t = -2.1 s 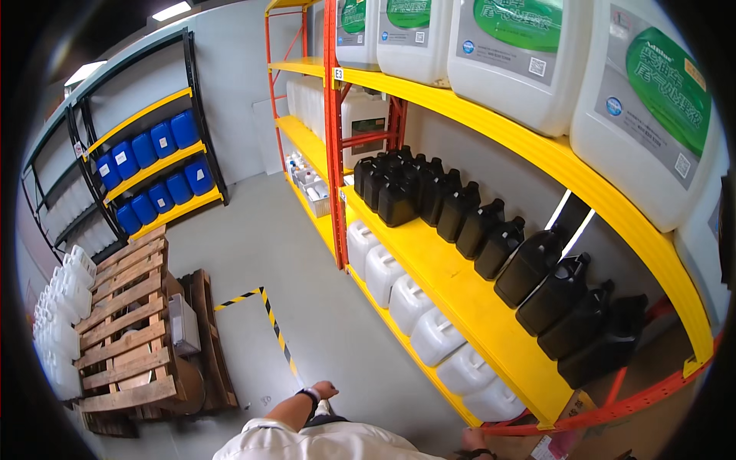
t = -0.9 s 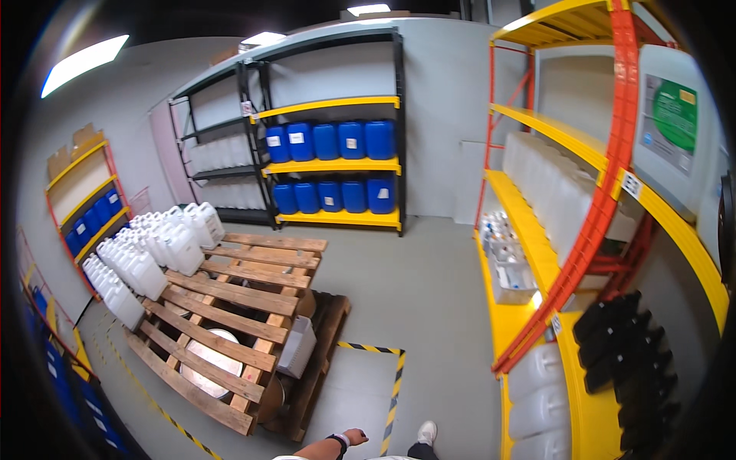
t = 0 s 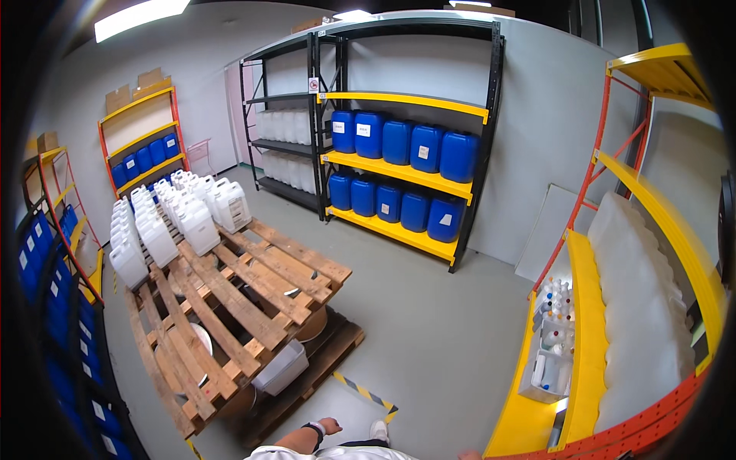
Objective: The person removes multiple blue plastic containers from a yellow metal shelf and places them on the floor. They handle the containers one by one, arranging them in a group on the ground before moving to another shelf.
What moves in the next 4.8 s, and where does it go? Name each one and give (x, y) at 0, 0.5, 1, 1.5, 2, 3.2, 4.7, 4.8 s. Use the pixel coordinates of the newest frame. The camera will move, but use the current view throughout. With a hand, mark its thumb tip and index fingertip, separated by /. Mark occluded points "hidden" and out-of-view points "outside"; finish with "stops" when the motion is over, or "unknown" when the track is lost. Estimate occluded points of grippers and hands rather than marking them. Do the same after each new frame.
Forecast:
left hand: (344, 429)/(339, 429) (378, 369)/(373, 371) (390, 309)/(384, 312) (389, 283)/(384, 287) (399, 242)/(397, 247) (430, 129)/(430, 126) (457, 128)/(459, 133) (457, 129)/(458, 134)
right hand: (461, 456)/outside (470, 403)/(470, 409) (494, 334)/(497, 336) (464, 280)/(465, 282) (448, 228)/(450, 229) (457, 137)/(461, 140) stops

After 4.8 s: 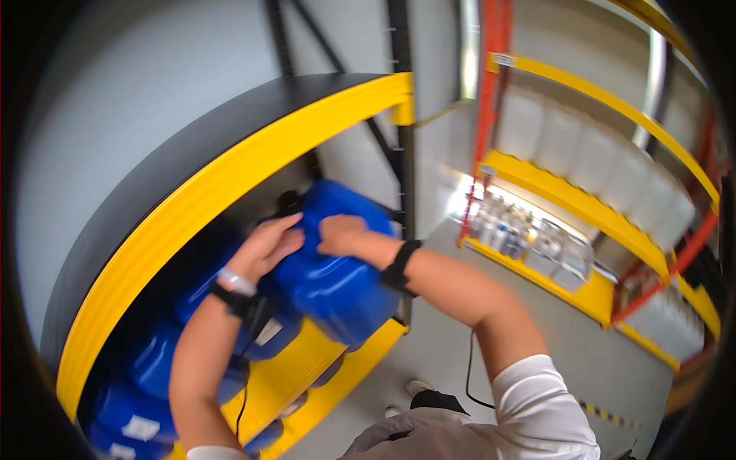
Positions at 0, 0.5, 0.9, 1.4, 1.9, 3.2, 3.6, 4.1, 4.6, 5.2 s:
blue jerrycan with black cap: (339, 264) (369, 291) (421, 315) (479, 339) (491, 339) (494, 308) (501, 305) stops
left hand: (298, 213)/(301, 222) (367, 249)/(373, 270) (453, 268)/(450, 311) (507, 292)/(496, 326) (501, 308)/(501, 326) (496, 290)/(498, 295) (503, 286)/(504, 296) (507, 288)/(503, 299) (487, 315)/(487, 322) (463, 372)/(461, 376)
right hand: (326, 246)/(335, 238) (379, 296)/(377, 282) (450, 327)/(448, 314) (503, 341)/(502, 332) (502, 343)/(504, 337) (503, 304)/(502, 300) (510, 303)/(509, 299) (513, 307)/(511, 305) (523, 311)/(523, 314) (495, 315)/(493, 315)

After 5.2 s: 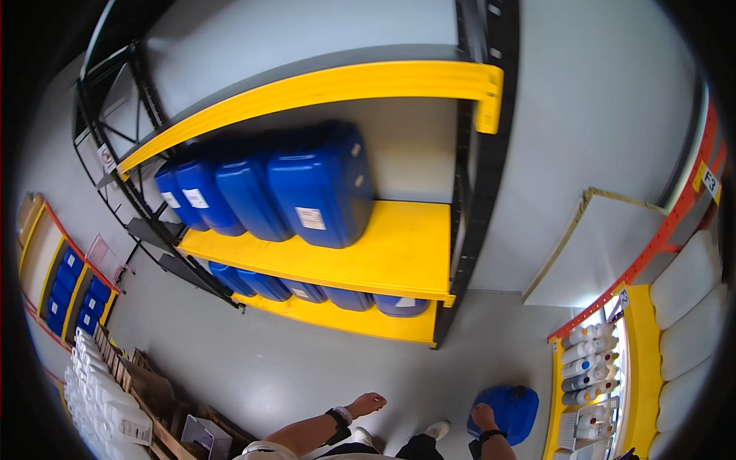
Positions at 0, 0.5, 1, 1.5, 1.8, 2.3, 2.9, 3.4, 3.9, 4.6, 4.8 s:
blue jerrycan with blue cap and small label: (322, 187) (322, 187) (322, 187) (323, 191) (329, 193) (328, 208) (319, 276) (372, 391) (414, 419) (447, 393) (448, 389)
left hand: (386, 402)/(384, 403) (287, 400)/(292, 402) (263, 372)/(268, 373) (278, 322)/(283, 324) (274, 295)/(280, 296) (245, 202)/(254, 200) (283, 258)/(297, 252) (344, 388)/(359, 384) (411, 421)/(418, 419) (448, 389)/(450, 389) (447, 385)/(449, 386)
right hand: (474, 410)/(475, 409) (354, 363)/(358, 361) (281, 182)/(284, 181) (310, 151)/(321, 139) (315, 154)/(328, 140) (315, 184)/(328, 178) (299, 286)/(307, 280) (355, 416)/(365, 415) (410, 438)/(418, 437) (448, 404)/(449, 403) (447, 402)/(447, 401)

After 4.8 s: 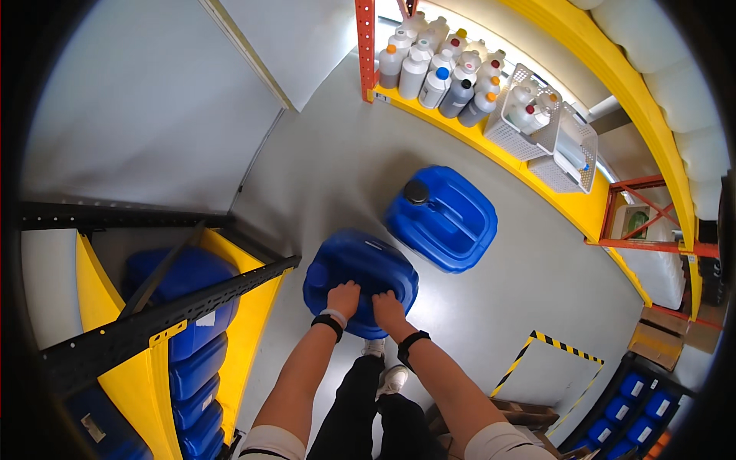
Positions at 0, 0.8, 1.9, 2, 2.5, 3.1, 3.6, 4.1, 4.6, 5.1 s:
lighter blue jerrycan with black cap: (103, 428) (103, 428) (103, 428) (103, 428) (103, 428) (103, 428) (113, 436) (116, 451) outside outside
left hand: (351, 297)/(355, 292) (355, 361)/(349, 348) outside outside outside unknown
right hand: (378, 305)/(378, 303) (379, 312)/(379, 296) (477, 395)/(482, 394) (460, 394)/(464, 391) (323, 448)/(322, 439) unknown

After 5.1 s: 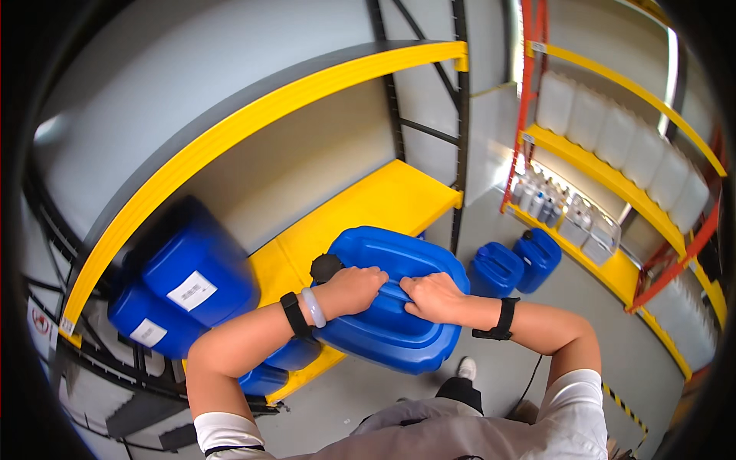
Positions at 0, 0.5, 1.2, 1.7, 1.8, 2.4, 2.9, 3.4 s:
lighter blue jerrycan with black cap: (389, 301) (493, 326) (533, 323) (531, 328) (530, 329) (528, 324) stops
left hand: (376, 292)/(381, 283) (502, 317)/(504, 313) (539, 314)/(541, 312) (540, 322)/(540, 320) (540, 323)/(539, 320) (535, 329)/(533, 326) (518, 316)/(513, 315) (444, 348)/(438, 346)
right hand: (412, 303)/(412, 291) (517, 327)/(517, 318) (542, 320)/(543, 318) (543, 325)/(543, 324) (542, 326)/(542, 325) (542, 325)/(544, 322) (547, 330)/(547, 327) (481, 321)/(481, 317)

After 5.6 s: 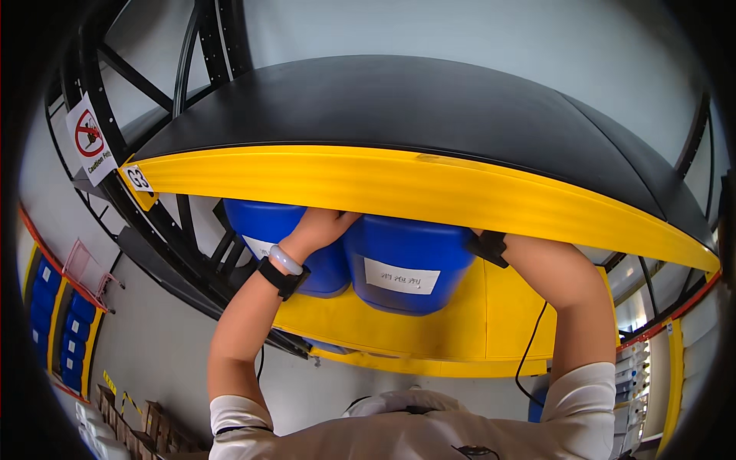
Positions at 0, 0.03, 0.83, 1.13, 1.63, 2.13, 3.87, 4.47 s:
blue jerrycan with large white label: (408, 260) (403, 261) (435, 289) (465, 340) outside outside outside hidden
left hand: (364, 208)/(366, 189) (362, 209)/(364, 190) (428, 263)/(451, 242) (476, 327)/(492, 324) outside outside outside/(497, 459) (396, 447)/(392, 440)
right hand: (420, 190)/(410, 168) (416, 191)/(406, 169) (475, 290)/(483, 275) (506, 375)/(515, 362) outside outside outside (473, 414)/(473, 409)

